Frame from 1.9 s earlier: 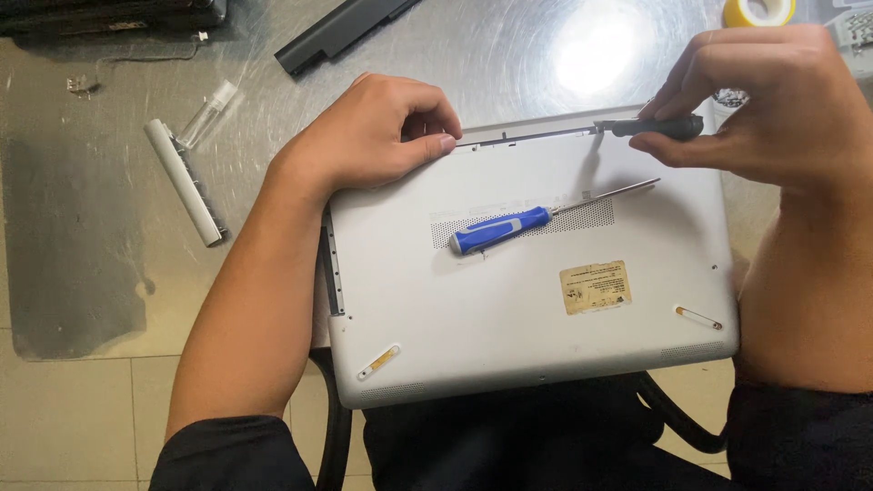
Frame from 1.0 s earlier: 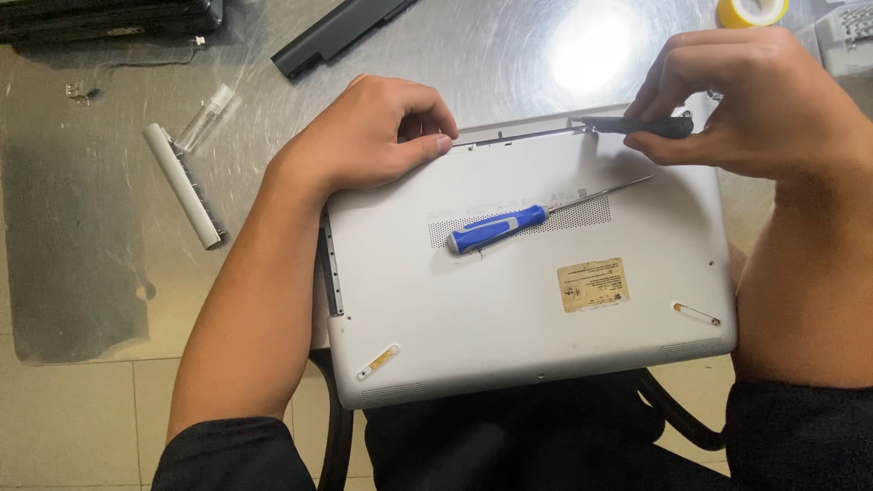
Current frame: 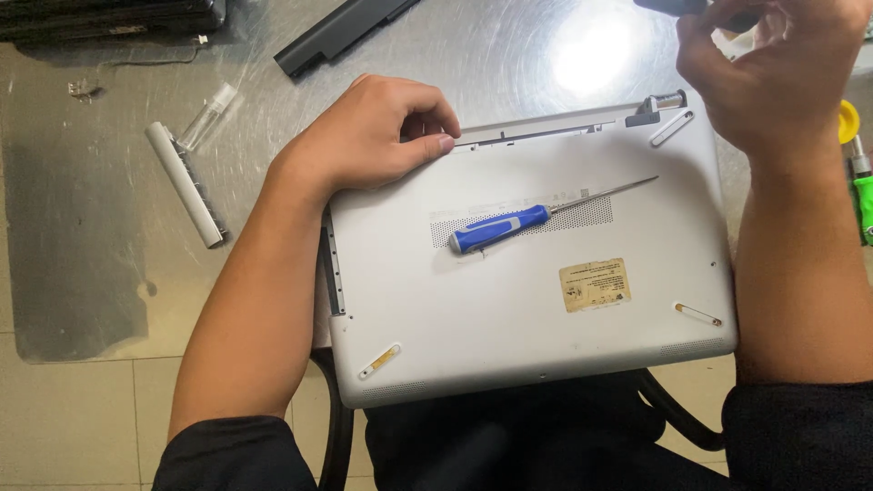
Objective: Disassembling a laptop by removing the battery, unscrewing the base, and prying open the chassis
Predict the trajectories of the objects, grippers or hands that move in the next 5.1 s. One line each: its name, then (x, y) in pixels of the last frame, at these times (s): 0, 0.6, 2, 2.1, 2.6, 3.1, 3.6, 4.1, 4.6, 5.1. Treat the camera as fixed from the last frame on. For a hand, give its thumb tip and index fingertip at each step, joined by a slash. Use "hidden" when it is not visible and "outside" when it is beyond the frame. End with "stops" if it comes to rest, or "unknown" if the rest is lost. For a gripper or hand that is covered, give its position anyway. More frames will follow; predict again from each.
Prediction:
dark gray precision screwdriver: (682, 7) (598, 103) (582, 139) (598, 135) (615, 58) (615, 67) (628, 57) (632, 51) (625, 43) (625, 48)
right hand: (704, 13)/(713, 29) (618, 102)/(589, 100) (598, 148)/(575, 140) (610, 140)/(593, 132) (627, 33)/outside (625, 44)/(629, 4) (637, 33)/outside (644, 22)/(648, 5) (628, 36)/outside (632, 32)/outside

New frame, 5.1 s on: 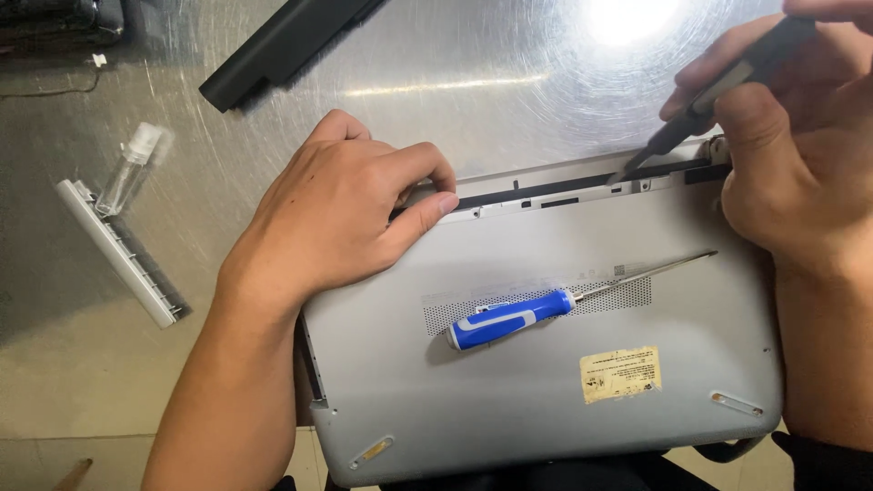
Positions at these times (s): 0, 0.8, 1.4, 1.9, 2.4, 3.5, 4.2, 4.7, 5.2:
blue-handled screwdriver: (544, 308) (544, 308) (544, 308) (544, 308) (511, 302) hidden hidden hidden outside
dark gray precision screwdriver: (709, 104) (656, 142) (667, 131) outside hidden hidden hidden outside outside
left hand: (449, 197)/(440, 199) (450, 200)/(438, 199) (450, 201)/(439, 200) (450, 205)/(441, 203) (444, 217)/(437, 216) unknown
right hand: (725, 82)/(777, 20) (671, 117)/(749, 75) (676, 105)/(753, 65) (848, 76)/(765, 106) (554, 314)/(560, 272) (866, 191)/outside unknown

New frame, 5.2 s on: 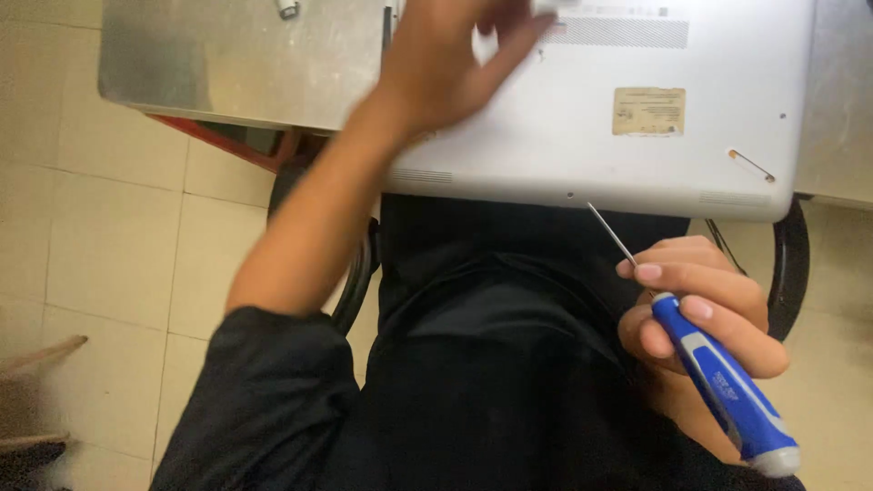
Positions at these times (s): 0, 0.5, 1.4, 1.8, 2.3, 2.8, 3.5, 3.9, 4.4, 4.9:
blue-handled screwdriver: (698, 352) (595, 341) (583, 328) (601, 327) (612, 336) (606, 329) (588, 327) (591, 325) (598, 311) (583, 317)
left hand: (544, 24)/(517, 34) (560, 258)/(564, 249) (573, 225)/(580, 224) (580, 224)/(582, 224) (586, 229)/(586, 232) (588, 217)/(595, 221) (582, 223)/(575, 225) (552, 202)/(555, 177) (548, 186)/(551, 184) (548, 186)/(551, 184)
right hand: (656, 339)/(703, 314) (563, 329)/(591, 296) (556, 298)/(558, 270) (560, 313)/(597, 300) (554, 293)/(600, 291) (562, 295)/(581, 269) (544, 280)/(566, 264) (554, 253)/(573, 255) (571, 248)/(563, 233) (562, 235)/(568, 227)

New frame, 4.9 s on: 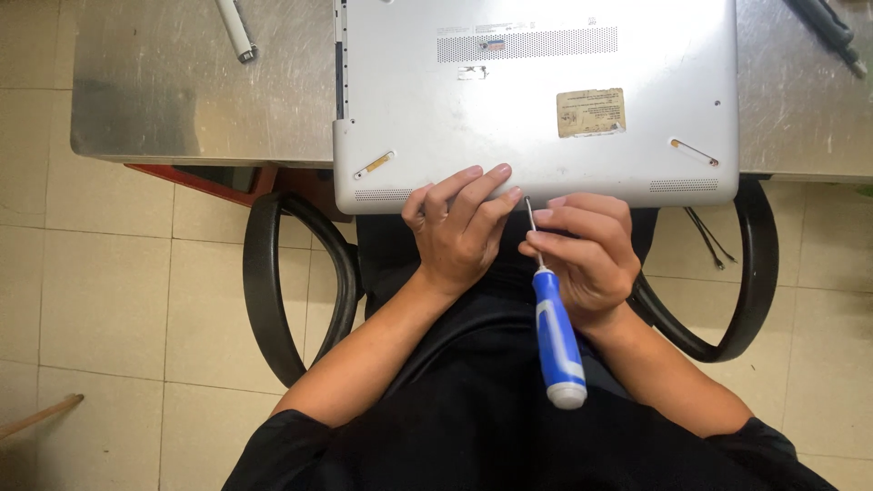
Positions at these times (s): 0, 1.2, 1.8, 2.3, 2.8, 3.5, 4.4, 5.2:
blue-handled screwdriver: (554, 319) (576, 290) (576, 289) (677, 290) (743, 283) (758, 276) stops
left hand: (512, 197)/(515, 195) (511, 196)/(514, 194) (510, 196)/(515, 194) (505, 211)/(516, 192) (522, 202)/(522, 197) (532, 205)/(532, 195) (538, 199)/(519, 197) (540, 208)/(523, 192)
right hand: (524, 242)/(530, 234) (538, 211)/(539, 220) (528, 216)/(529, 221) (560, 221)/(559, 219) (600, 229)/(604, 220) (615, 228)/(616, 220) stops

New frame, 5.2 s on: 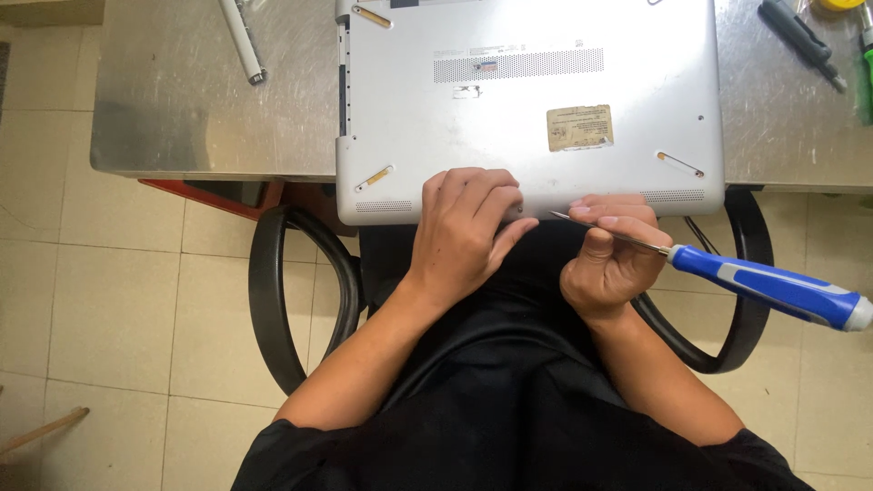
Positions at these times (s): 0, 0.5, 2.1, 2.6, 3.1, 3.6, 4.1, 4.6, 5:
blue-handled screwdriver: (737, 274) (735, 273) (735, 275) (721, 197) (828, 164) outside outside (774, 55) (768, 99)
left hand: (534, 217)/(517, 202) (530, 213)/(516, 207) (511, 203)/(503, 200) (366, 60)/(346, 41) outside outside outside outside (256, 162)/(249, 150)
right hand: (601, 235)/(603, 225) (602, 233)/(603, 227) (602, 236)/(604, 229) (724, 188)/(729, 194) unknown

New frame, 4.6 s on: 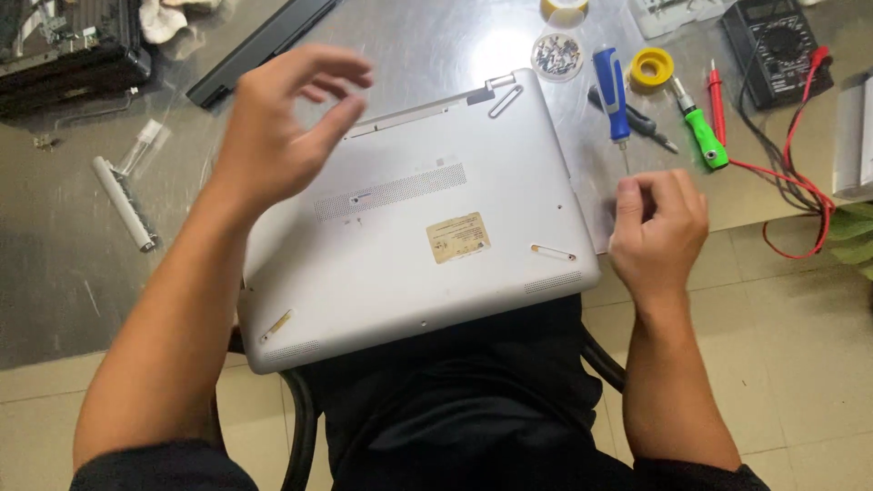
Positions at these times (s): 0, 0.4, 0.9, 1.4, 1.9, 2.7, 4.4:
silver laptop: (402, 221) (402, 221) (392, 228) (406, 209) (415, 208) (440, 228) (478, 263)
blue-handled screwdriver: (615, 109) (628, 140) (649, 121) (634, 114) (634, 114) hidden hidden
left hand: (363, 103)/(366, 74) (143, 334)/(133, 325) (234, 339)/(223, 304) (259, 330)/(221, 284) (271, 306)/(233, 270) (287, 286)/(266, 275) (240, 242)/(223, 217)
right hand: (633, 183)/(632, 198) (662, 188)/(666, 203) (661, 172)/(670, 177) (575, 242)/(586, 231) (561, 220)/(573, 197) (531, 188)/(536, 178) (688, 196)/(680, 167)

